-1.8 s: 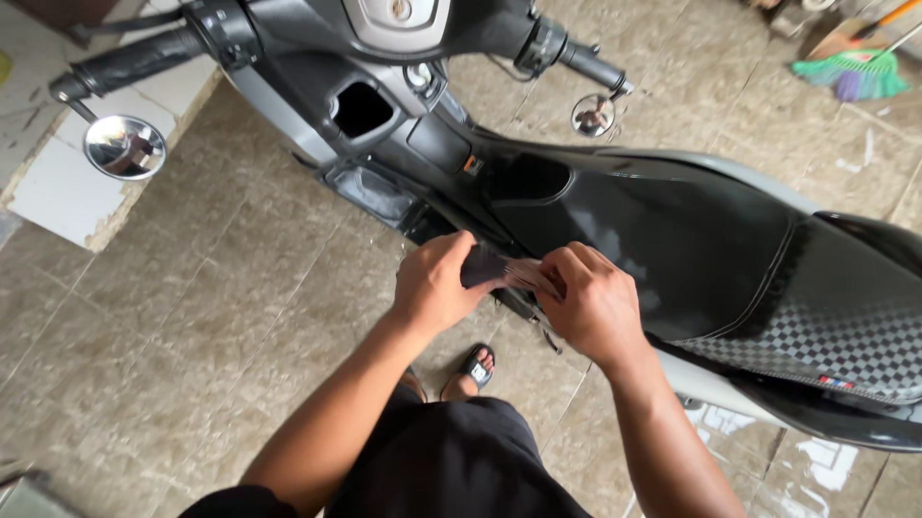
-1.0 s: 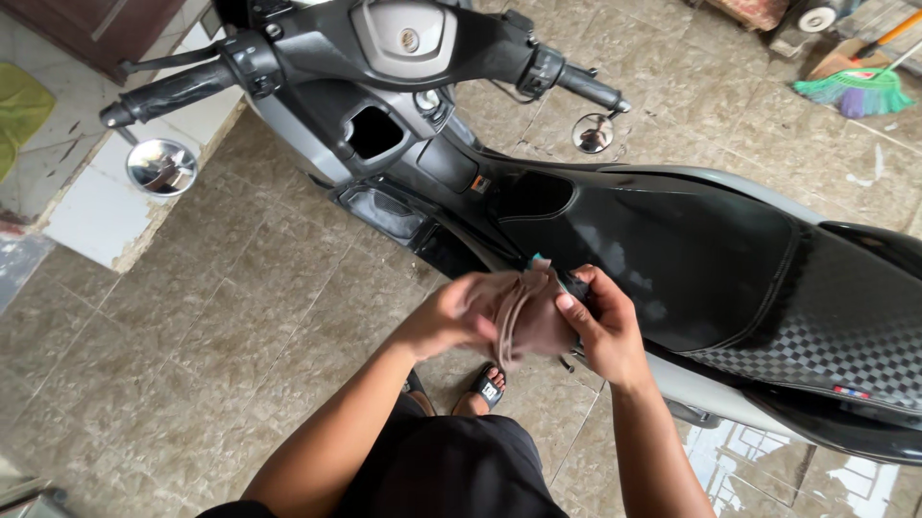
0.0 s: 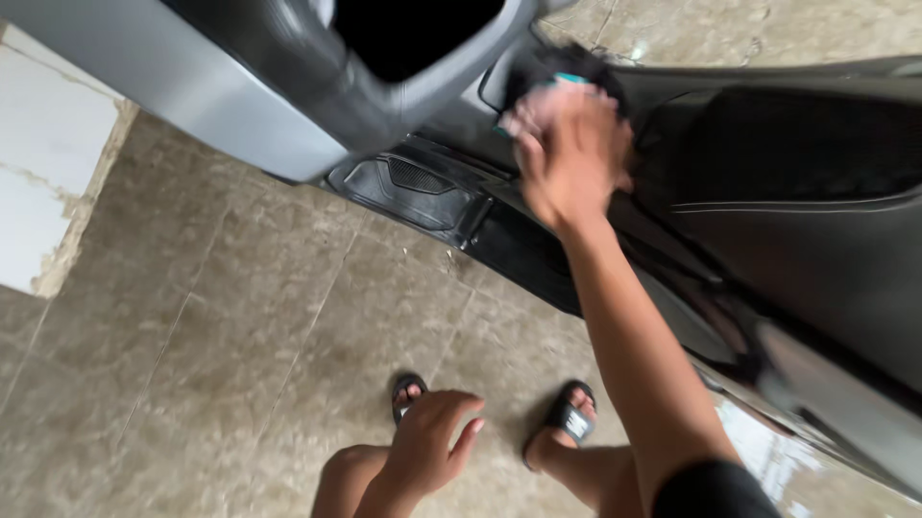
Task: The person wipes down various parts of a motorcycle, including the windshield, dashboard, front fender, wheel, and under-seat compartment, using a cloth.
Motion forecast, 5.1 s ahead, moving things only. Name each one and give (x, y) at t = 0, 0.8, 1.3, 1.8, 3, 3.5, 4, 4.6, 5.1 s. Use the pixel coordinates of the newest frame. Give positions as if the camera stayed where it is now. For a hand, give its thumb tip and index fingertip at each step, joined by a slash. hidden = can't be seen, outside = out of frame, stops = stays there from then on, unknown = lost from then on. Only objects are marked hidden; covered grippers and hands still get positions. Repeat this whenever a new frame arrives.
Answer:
pink and black cloth with teal trim: (555, 89) (417, 170) (470, 166) (613, 253) (447, 248) (468, 259) (487, 256) (794, 352) (731, 334)
left hand: (478, 422)/(476, 403) (477, 399)/(481, 373) (474, 403)/(474, 366) (461, 406)/(462, 363) (470, 422)/(470, 381) (483, 424)/(481, 388) (505, 445)/(502, 406) (512, 451)/(511, 407) (512, 457)/(513, 414)
right hand: (520, 147)/(568, 87) (445, 230)/(407, 184) (497, 234)/(459, 183) (597, 286)/(566, 258) (443, 267)/(435, 235) (480, 293)/(466, 255) (495, 299)/(491, 258) (690, 351)/(683, 318) (717, 352)/(712, 319)

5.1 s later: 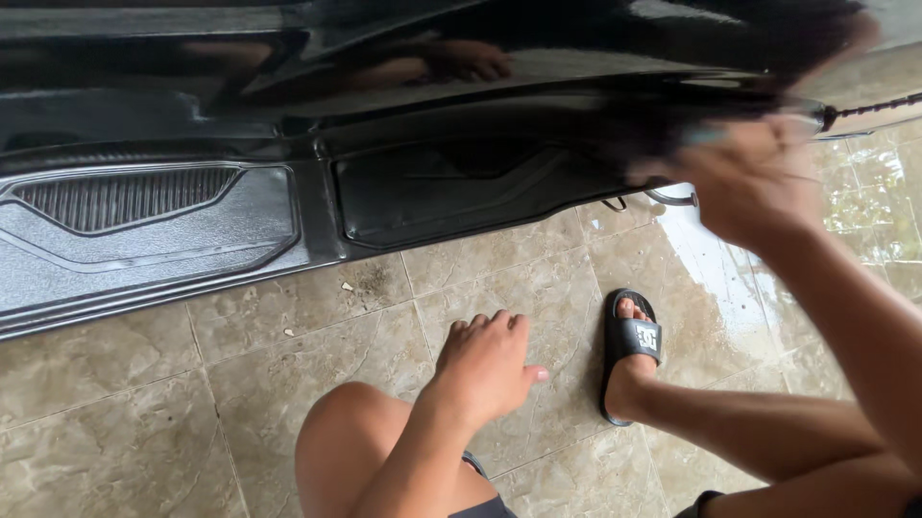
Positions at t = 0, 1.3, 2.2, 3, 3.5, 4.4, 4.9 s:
pink and black cloth with teal trim: (684, 141) (335, 140) (117, 73) (394, 51) (601, 25) (909, 95) (837, 209)
left hand: (544, 374)/(518, 334) (549, 389)/(527, 350) (524, 372)/(500, 330) (525, 380)/(504, 345) (536, 375)/(519, 332) (560, 384)/(568, 358) (713, 350)/(712, 342)
right hand: (681, 161)/(659, 141) (406, 160)/(362, 127) (261, 87)/(218, 55) (461, 122)/(418, 62) (579, 129)/(607, 57) (883, 113)/outside (765, 228)/(874, 223)

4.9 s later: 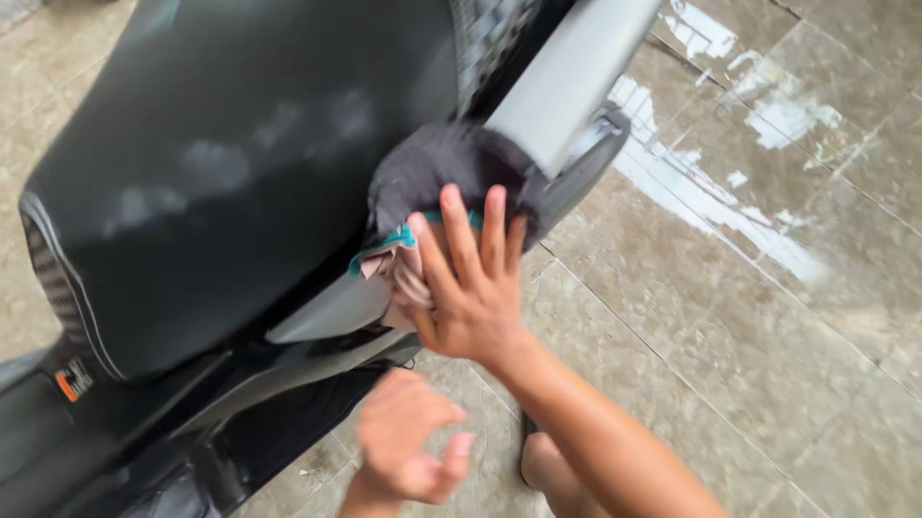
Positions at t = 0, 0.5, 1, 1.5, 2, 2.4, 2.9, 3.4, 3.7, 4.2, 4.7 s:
pink and black cloth with teal trim: (429, 199) (593, 219) (640, 146) (618, 215) (556, 306) (572, 293) (592, 228) (556, 273) (599, 234) (528, 250) (370, 286)
left hand: (456, 416)/(452, 408) (491, 255)/(481, 233) (497, 273)/(485, 245) (497, 273)/(489, 259) (522, 218)/(511, 205) (571, 305)/(573, 290) (506, 365)/(522, 367) (494, 383)/(497, 390) (514, 373)/(523, 367) (501, 357)/(507, 356) (540, 476)/(524, 471)
right hand: (417, 259)/(451, 190) (581, 238)/(600, 236) (640, 143)/(617, 134) (622, 215)/(635, 190) (572, 298)/(563, 264) (575, 293)/(587, 267) (596, 220)/(600, 213) (523, 303)/(533, 273) (568, 240)/(583, 219) (465, 324)/(462, 285) (394, 277)/(376, 243)

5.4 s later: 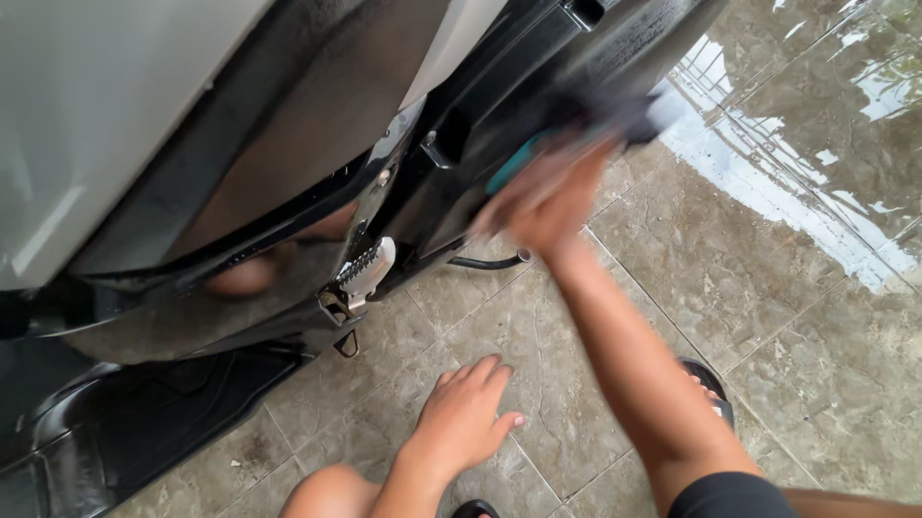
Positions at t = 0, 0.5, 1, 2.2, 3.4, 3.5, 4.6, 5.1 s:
pink and black cloth with teal trim: (562, 144) (556, 150) (641, 44) (584, 17) (543, 159) (578, 132) (457, 215) (397, 220)
left hand: (520, 419)/(508, 368) (513, 417)/(505, 362) (508, 413)/(500, 362) (513, 405)/(501, 352) (499, 411)/(496, 360) (503, 414)/(501, 359) (488, 427)/(470, 401) (484, 436)/(470, 391)
right hand: (549, 166)/(609, 125) (499, 209)/(509, 184) outside outside (539, 157)/(556, 117) (579, 132)/(578, 106) (413, 229)/(413, 219) (361, 270)/(357, 259)

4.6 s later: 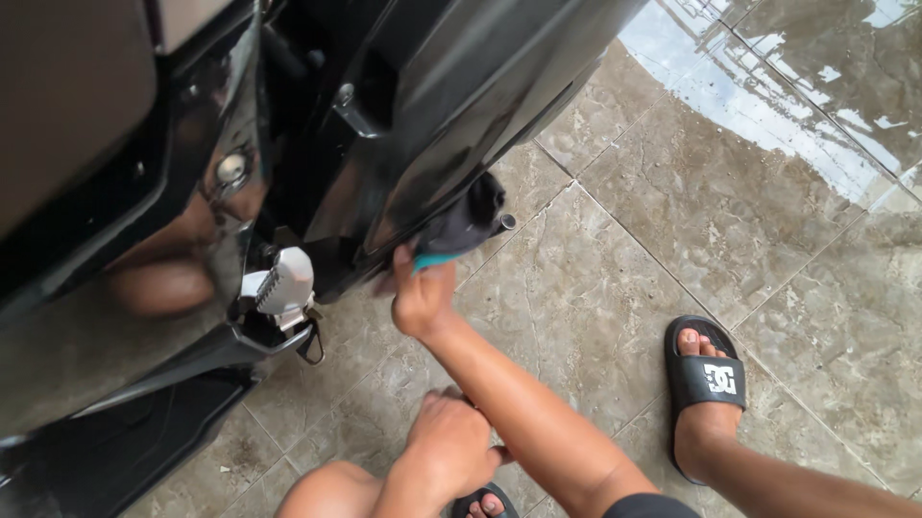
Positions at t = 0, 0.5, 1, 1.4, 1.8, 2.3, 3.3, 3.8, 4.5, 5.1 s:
pink and black cloth with teal trim: (454, 233) (392, 246) (446, 197) (730, 188) (843, 115) outside (436, 317) (413, 491) (556, 274) (404, 284)
left hand: (509, 455)/(485, 426) (507, 465)/(485, 417) (508, 448)/(485, 393) (678, 262)/(600, 182) (756, 104)/(745, 86) outside (772, 367)/(712, 336) (727, 427)/(656, 384) (735, 437)/(654, 392) (729, 447)/(651, 404)
right hand: (409, 251)/(407, 241) (358, 304)/(353, 293) (483, 224)/(434, 225) (764, 147)/(712, 99) (840, 18)/(771, 43) outside (401, 348)/(402, 302) (376, 394)/(142, 403) (586, 279)/(555, 210) (400, 322)/(350, 263)

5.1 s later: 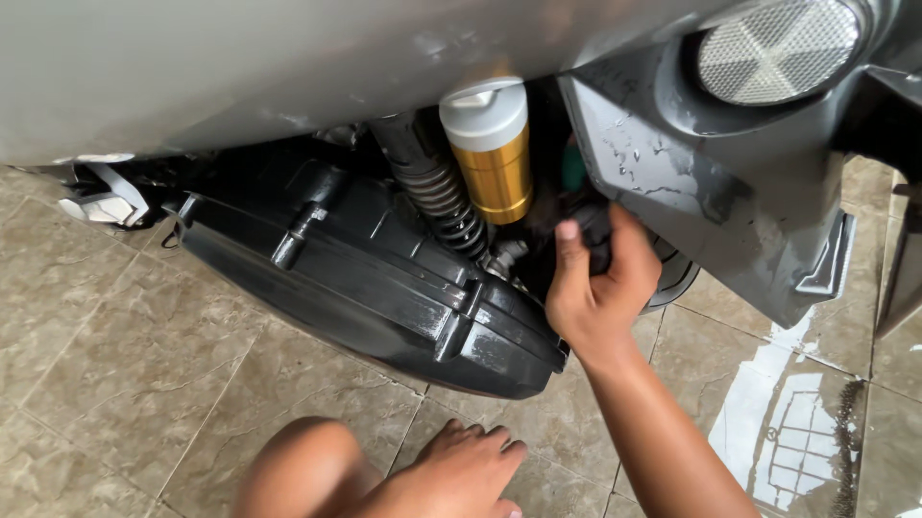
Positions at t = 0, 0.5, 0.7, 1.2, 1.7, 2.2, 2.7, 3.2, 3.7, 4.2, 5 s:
pink and black cloth with teal trim: (579, 216) (578, 320) (579, 355) (541, 332) (569, 256) (510, 266) (574, 235) (577, 233) (579, 231) (567, 246) (549, 267)
rear wheel with gold rim: (540, 237) (540, 237) (540, 237) (540, 237) (540, 237) (525, 219) (529, 188) (530, 216) (523, 176) (521, 225) (538, 206)
left hand: (512, 514)/(512, 451) (526, 447)/(519, 373) (555, 392)/(537, 335) (537, 323)/(535, 306) (543, 270)/(543, 257) (491, 335)/(494, 331) (548, 244)/(553, 249) (490, 327)/(491, 329) (564, 248)/(566, 256) (481, 311)/(480, 309) (511, 263)/(506, 252)
right hand: (556, 223)/(582, 186) (593, 340)/(581, 298) (588, 372)/(598, 316) (637, 348)/(611, 319) (626, 273)/(703, 203) (597, 268)/(681, 227) (714, 244)/(752, 187) (589, 283)/(671, 236) (671, 248)/(716, 213) (569, 263)/(640, 196) (690, 235)/(720, 203)

